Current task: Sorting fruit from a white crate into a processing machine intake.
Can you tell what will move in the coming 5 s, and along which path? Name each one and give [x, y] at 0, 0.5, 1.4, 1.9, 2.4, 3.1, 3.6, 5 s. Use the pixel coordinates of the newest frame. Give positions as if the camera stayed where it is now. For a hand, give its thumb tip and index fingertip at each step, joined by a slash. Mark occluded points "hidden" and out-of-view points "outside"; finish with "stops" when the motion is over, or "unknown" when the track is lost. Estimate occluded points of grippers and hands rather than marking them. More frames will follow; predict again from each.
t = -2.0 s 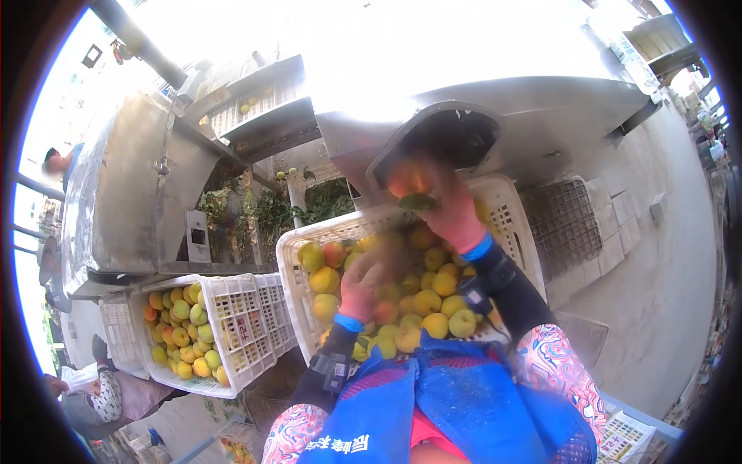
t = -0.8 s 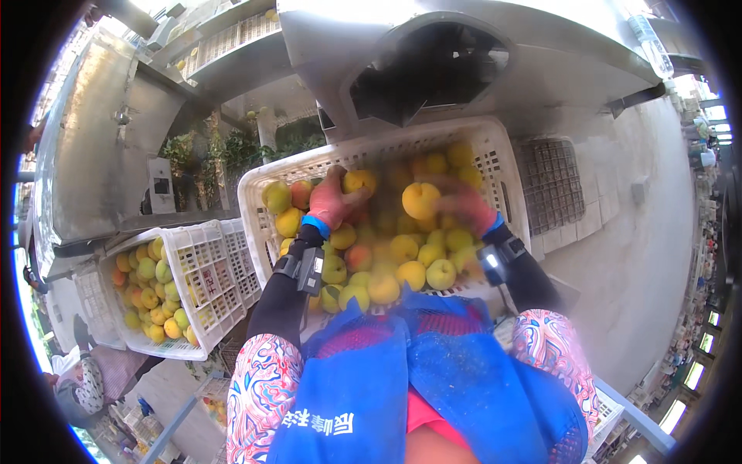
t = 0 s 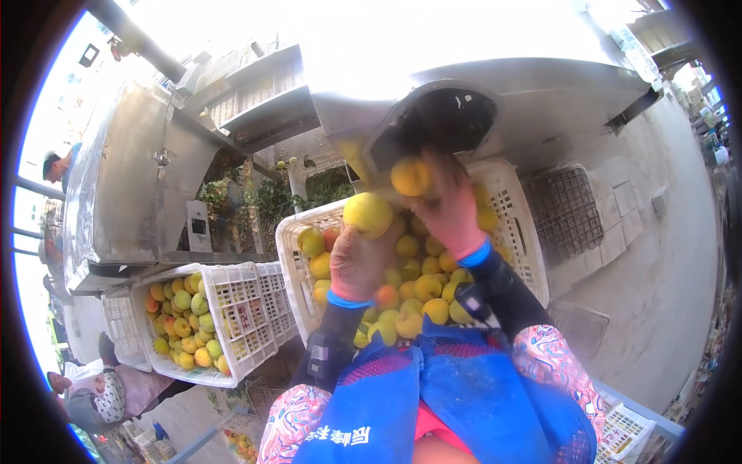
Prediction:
yellow peach: [368, 215] [386, 214] hidden hidden hidden hidden hidden hidden
yellow-green peach: hidden hidden hidden hidden [376, 244] [353, 256] [358, 214] [391, 225]
yellow-green peach: hidden hidden hidden hidden [425, 225] [396, 231] [405, 200] hidden
left hand: [346, 227]/[371, 199] [355, 202]/[392, 194] [407, 252]/[407, 241] [424, 233]/[424, 227] [375, 246]/[390, 231] [339, 280]/[361, 224] [330, 230]/[376, 188] [373, 242]/[383, 192]
right hand: [404, 197]/[424, 149] [387, 238]/[388, 178] [418, 146]/[420, 127] [439, 253]/[442, 246] [421, 232]/[421, 212] [386, 258]/[401, 202] [392, 230]/[422, 166] [386, 248]/[401, 189]

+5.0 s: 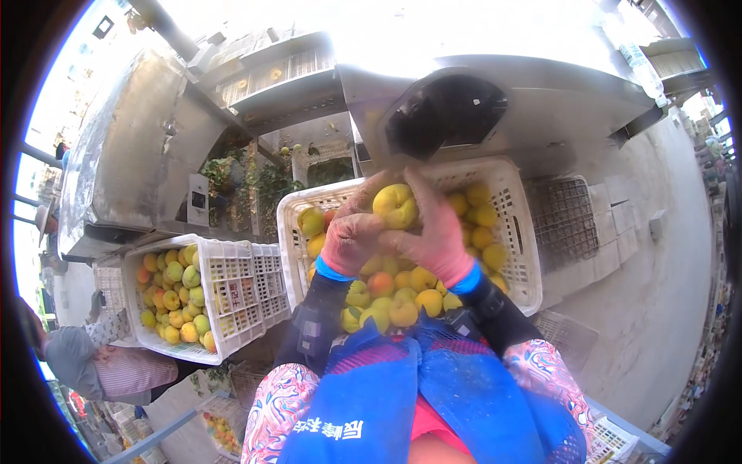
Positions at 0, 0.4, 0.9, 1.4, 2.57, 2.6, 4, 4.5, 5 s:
yellow-green peach: [395, 205] [413, 176] hidden hidden hidden hidden hidden hidden hidden
green peach with red blush: [311, 222] [311, 222] [311, 222] [311, 222] [314, 217] [312, 220] [399, 223] [424, 154] hidden
orange-red peach: [330, 217] [330, 217] [330, 217] [330, 217] [338, 219] [335, 222] [368, 264] [374, 238] [381, 245]
golden yellow peach: [318, 246] [318, 246] hidden hidden hidden hidden [356, 223] [354, 195] [371, 194]
left hand: [377, 221]/[389, 175] [387, 192]/[392, 167] [344, 243]/[339, 213] [344, 246]/[343, 213] [331, 224]/[304, 215] [330, 224]/[302, 216] [323, 234]/[371, 208] [325, 215]/[368, 192] [332, 198]/[386, 194]
right hand: [389, 227]/[408, 171] [401, 198]/[433, 150] [395, 208]/[400, 197] [377, 236]/[376, 237] [407, 134]/[420, 111] [401, 139]/[412, 114] [399, 238]/[395, 195] [403, 173]/[441, 132] [406, 137]/[423, 109]

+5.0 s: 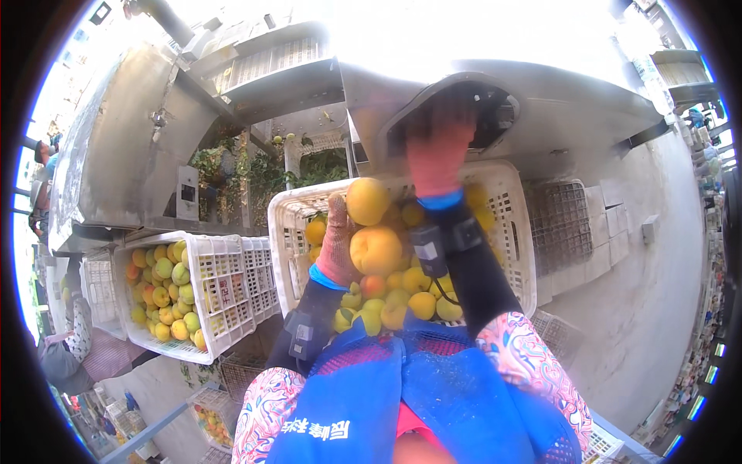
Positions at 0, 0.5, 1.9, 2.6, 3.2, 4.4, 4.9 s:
golden yellow peach: [368, 201] [396, 202] hidden hidden hidden hidden hidden
yellow peach: hidden hidden hidden [359, 257] [434, 155] hidden hidden
red and yellow peach: [373, 285] [373, 285] [373, 285] [373, 285] [373, 285] [387, 237] [419, 146]
yellow peach: hidden hidden hidden hidden hidden [372, 264] [390, 250]
left hand: [325, 201]/[382, 196] [360, 196]/[403, 194] [359, 280]/[359, 256] [357, 299]/[360, 277] [357, 304]/[353, 275] [309, 225]/[357, 218] [323, 217]/[372, 213]
right hand: [406, 136]/[426, 107] [388, 237]/[412, 170] [411, 115]/[425, 95] [359, 272]/[356, 236] [416, 169]/[452, 125] [390, 257]/[394, 201] [415, 144]/[426, 115]

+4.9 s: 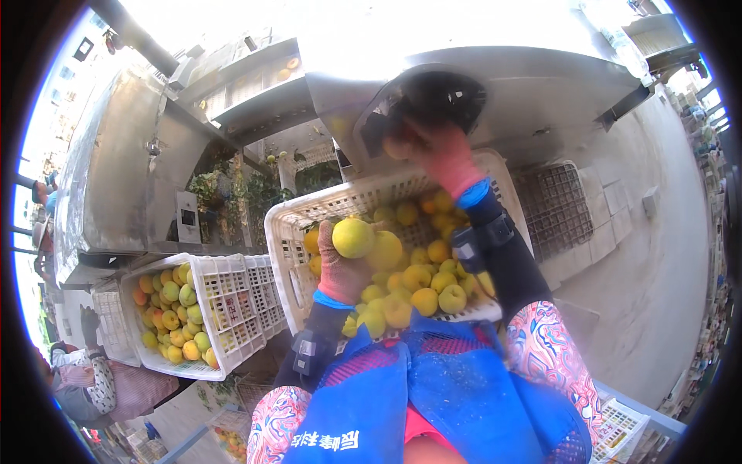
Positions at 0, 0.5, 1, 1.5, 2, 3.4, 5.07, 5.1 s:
yellow-green peach: [352, 238] [340, 238] [339, 220] [355, 213] [350, 201] hidden hidden hidden
yellow peach: [384, 249] [376, 246] [377, 212] [398, 190] hidden hidden hidden hidden
left hand: [315, 225]/[363, 216] [306, 229]/[354, 214] [303, 219]/[360, 195] [312, 205]/[364, 188] [322, 203]/[354, 183] [381, 279]/[386, 259] [388, 262]/[392, 244] [394, 275]/[395, 259]
right hand: [393, 143]/[401, 114] [387, 154]/[402, 120] [384, 243]/[372, 196] [382, 211]/[406, 159] [372, 154]/[384, 122] [409, 292]/[406, 267] [385, 197]/[405, 140] [383, 187]/[403, 133]

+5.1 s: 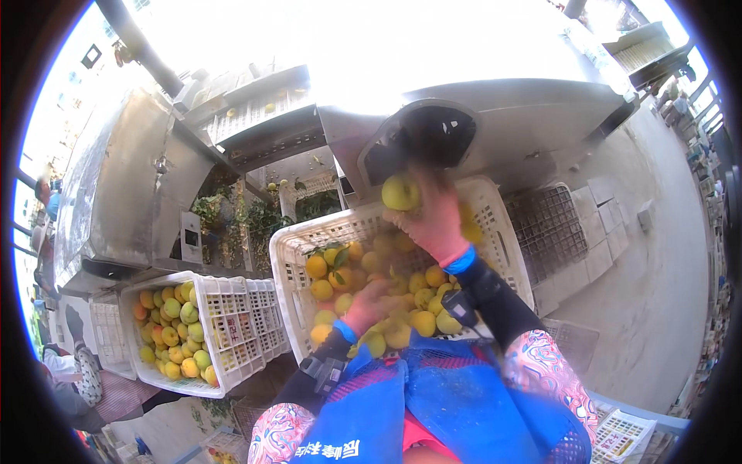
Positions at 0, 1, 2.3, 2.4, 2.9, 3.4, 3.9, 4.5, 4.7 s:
golden yellow peach: hidden [386, 270] [404, 209] [401, 221] [408, 158] hidden hidden hidden hidden
pale green peach: hidden [392, 309] [383, 267] [378, 261] [370, 236] [385, 229] [404, 205] hidden hidden
left hand: [396, 296]/[397, 281] [354, 264]/[399, 256] [383, 232]/[387, 205] [384, 227]/[388, 205] [341, 209]/[371, 204] [361, 221]/[376, 201] [375, 214]/[362, 191] [413, 342]/[413, 310] [413, 335]/[410, 306]
right hand: [388, 211]/[407, 161] [428, 287]/[424, 241] [393, 243]/[422, 180] [397, 251]/[422, 184] [397, 172]/[416, 142] [384, 248]/[392, 205] [389, 227]/[415, 180] [436, 297]/[418, 279] [447, 312]/[430, 295]

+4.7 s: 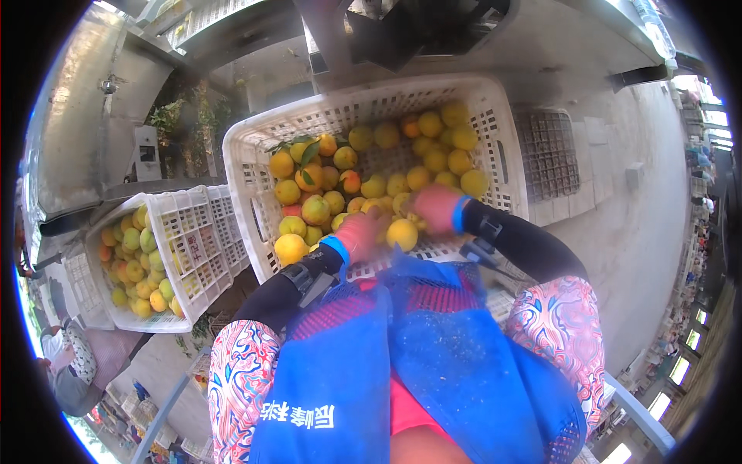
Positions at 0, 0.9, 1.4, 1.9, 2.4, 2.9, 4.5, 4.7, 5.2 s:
golden yellow peach: hidden [332, 124] [359, 111] hidden hidden hidden hidden hidden hidden
yellow peach: hidden hidden hidden hidden [373, 202] [382, 145] hidden hidden hidden
yellow-green peach: hidden hidden hidden hidden [339, 216] [352, 186] [381, 76] [391, 60] hidden
left hand: [388, 246]/[386, 213] [293, 134]/[327, 101] [324, 118]/[355, 90] [360, 220]/[363, 193] [341, 186]/[341, 191] [350, 152]/[368, 124] [336, 99]/[350, 80] [344, 122]/[351, 109] [363, 209]/[369, 190]
right hand: [427, 223]/[409, 201] [361, 25]/[394, 5] [355, 139]/[372, 74] [376, 22]/outside [370, 221]/[370, 187] [367, 179]/[394, 97] [367, 108]/[407, 45] [374, 66]/[410, 23] [375, 154]/[381, 144]

